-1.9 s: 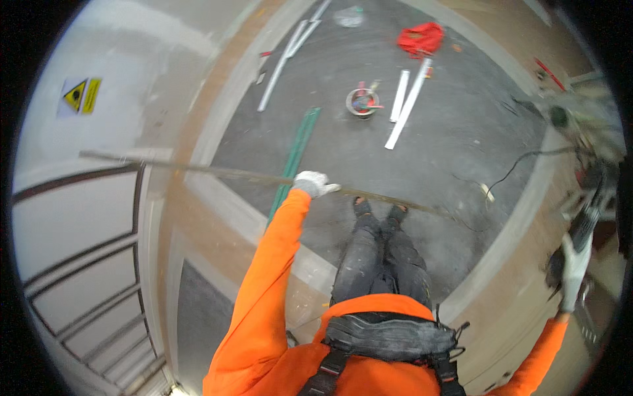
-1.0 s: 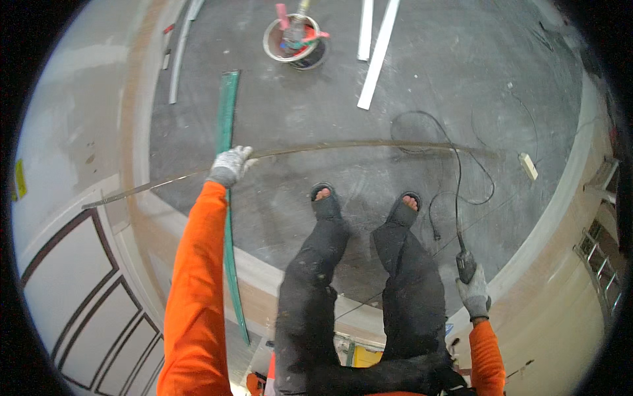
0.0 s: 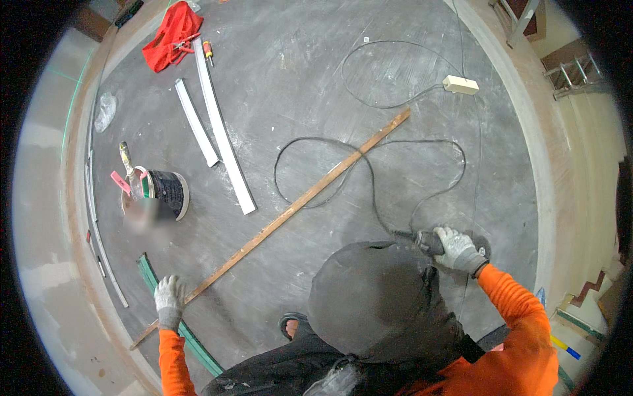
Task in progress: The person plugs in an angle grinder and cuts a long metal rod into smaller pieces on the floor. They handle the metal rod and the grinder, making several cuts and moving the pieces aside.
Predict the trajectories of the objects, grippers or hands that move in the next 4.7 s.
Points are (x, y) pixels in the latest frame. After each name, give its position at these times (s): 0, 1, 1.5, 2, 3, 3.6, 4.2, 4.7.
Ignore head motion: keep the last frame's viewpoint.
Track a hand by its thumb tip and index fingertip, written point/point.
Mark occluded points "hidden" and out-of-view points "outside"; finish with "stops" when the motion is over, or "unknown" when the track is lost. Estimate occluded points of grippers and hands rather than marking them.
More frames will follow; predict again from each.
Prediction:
long brown metal strip: (252, 244) (252, 244) (252, 244) (252, 244) (240, 243) (214, 278) (232, 252) (232, 252)
angle grinder: (447, 244) (253, 155) hidden hidden hidden hidden hidden hidden
black power cord with plug: (331, 193) (331, 193) (375, 148) (362, 145) (331, 122) (331, 122) (329, 144) (336, 156)
left hand: (184, 287)/(178, 279) (260, 164)/(270, 144) unknown
right hand: (438, 256)/(438, 228) (403, 233)/(412, 211) (464, 139)/(458, 134) (385, 150)/(389, 137) (356, 97)/(370, 98) (310, 149)/(314, 139) (353, 164)/(348, 148) (342, 150)/(344, 134)

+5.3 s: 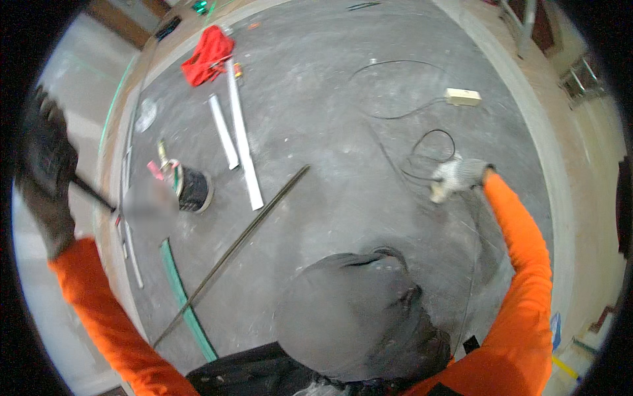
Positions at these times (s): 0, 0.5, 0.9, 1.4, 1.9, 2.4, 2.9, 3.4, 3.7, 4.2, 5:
angle grinder: (44, 148) (192, 118) (219, 186) (216, 169) (220, 173) (314, 146) (350, 176) (331, 178) (323, 174) (326, 171) (329, 163)
white power strip: (463, 97) (463, 97) (481, 99) (471, 97) (439, 136) (424, 163) stops
black power cord with plug: (425, 178) (463, 204) (463, 204) (463, 204) (463, 204) (452, 201) (442, 200) (451, 227) (447, 216) (450, 201) (450, 203)
right hand: (440, 190)/(443, 183) (486, 123)/(490, 124) (458, 99)/(456, 92) (453, 102)/(460, 94) (421, 152)/(435, 145) (441, 177)/(433, 169) (451, 192)/(451, 180) (443, 227)/(441, 208) (438, 210)/(439, 201) (428, 171)/(429, 169) (432, 176)/(429, 162)

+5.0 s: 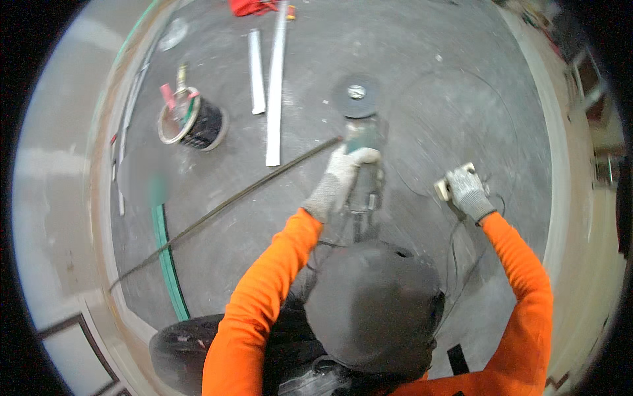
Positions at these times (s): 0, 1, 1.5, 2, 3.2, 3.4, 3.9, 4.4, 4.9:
long brown metal strip: (213, 212) (213, 212) (221, 232) (226, 192) (182, 242) (173, 248) (199, 240) (163, 202) (181, 194)
angle grinder: (362, 148) (433, 172) (482, 169) (455, 184) (436, 187) (439, 177) (448, 166) (454, 179) (461, 180)
long white trim strip: (276, 81) (293, 96) (307, 99) stops
black power cord with plug: (457, 223) (479, 210) stops
left hand: (374, 153)/(376, 155) (331, 163)/(315, 167) (330, 183)/(325, 175) (282, 173)/(271, 159) (181, 246)/(176, 242) (162, 246)/(159, 238) (201, 241)/(209, 245) (147, 212)/(150, 208) (151, 215)/(152, 196)
right hand: (449, 191)/(450, 176) (423, 210)/(424, 198) (463, 206)/(467, 186) (444, 214)/(441, 198) (433, 222)/(435, 203) (435, 216)/(430, 197) (445, 205)/(440, 198) (437, 207)/(432, 199) (433, 208)/(430, 197)

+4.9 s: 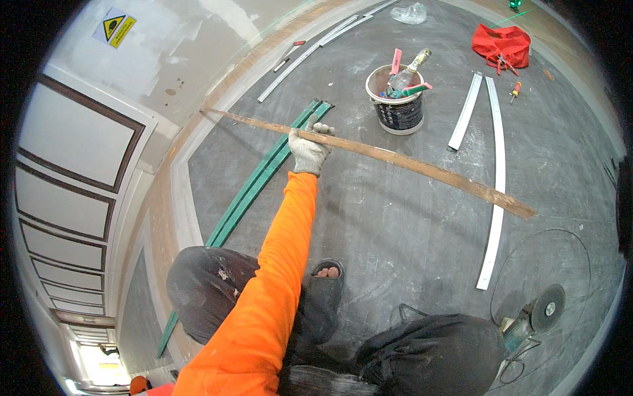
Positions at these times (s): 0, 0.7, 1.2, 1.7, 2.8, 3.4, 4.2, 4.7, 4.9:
long brown metal strip: (321, 139) (399, 190) (414, 204) (434, 203) (406, 188) stops
angle grinder: (520, 332) (505, 330) (488, 305) (471, 264) (452, 198) (458, 199) (480, 209) (501, 229) (506, 237)
left hand: (286, 129)/(303, 117) (439, 201)/(441, 211) (414, 205)/(412, 194) (435, 202)/(434, 192) (444, 232)/(456, 225) (451, 250)/(455, 230) (466, 257)/(467, 230) (477, 277)/(473, 246) (432, 236)/(431, 218)
right hand: (489, 335)/(491, 324) (484, 352)/(489, 329) (465, 326)/(466, 316) (449, 290)/(454, 282) (456, 231)/(463, 205) (482, 204)/(463, 197) (479, 216)/(472, 212) (489, 233)/(491, 231) (496, 238)/(496, 237)

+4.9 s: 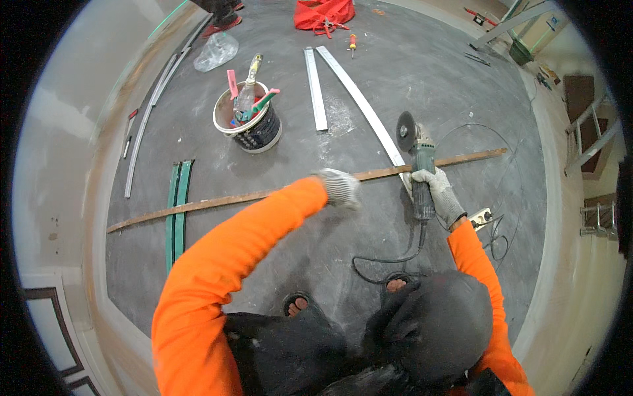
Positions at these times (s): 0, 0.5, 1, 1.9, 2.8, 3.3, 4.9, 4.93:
long brown metal strip: (297, 186) (315, 187) (316, 190) (315, 187) stops
angle grinder: (422, 168) (403, 188) stops
left hand: (361, 210)/(348, 195) (313, 192)/(301, 184) (314, 191)/(302, 185) (313, 189)/(302, 180) stops
right hand: (414, 175)/(413, 174) (396, 196)/(398, 194) stops

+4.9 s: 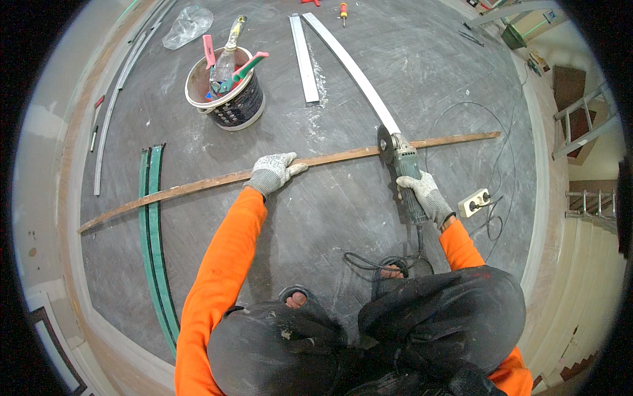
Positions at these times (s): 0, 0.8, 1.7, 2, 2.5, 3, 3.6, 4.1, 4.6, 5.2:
long brown metal strip: (305, 162) (305, 163) (304, 162) (303, 162) (303, 162) (302, 162) (303, 163) (303, 162) (304, 162) (245, 174)
angle grinder: (405, 170) (406, 169) (406, 169) (405, 168) (406, 169) (406, 168) (407, 167) (407, 168) (408, 168) (432, 166)
right hand: (400, 179)/(402, 178) (400, 178)/(402, 177) (399, 178)/(401, 178) (398, 177)/(401, 176) (400, 179)/(401, 173) (399, 177)/(402, 177) (399, 175)/(402, 175) (400, 178)/(402, 174) (401, 177)/(402, 175) (429, 170)/(421, 175)

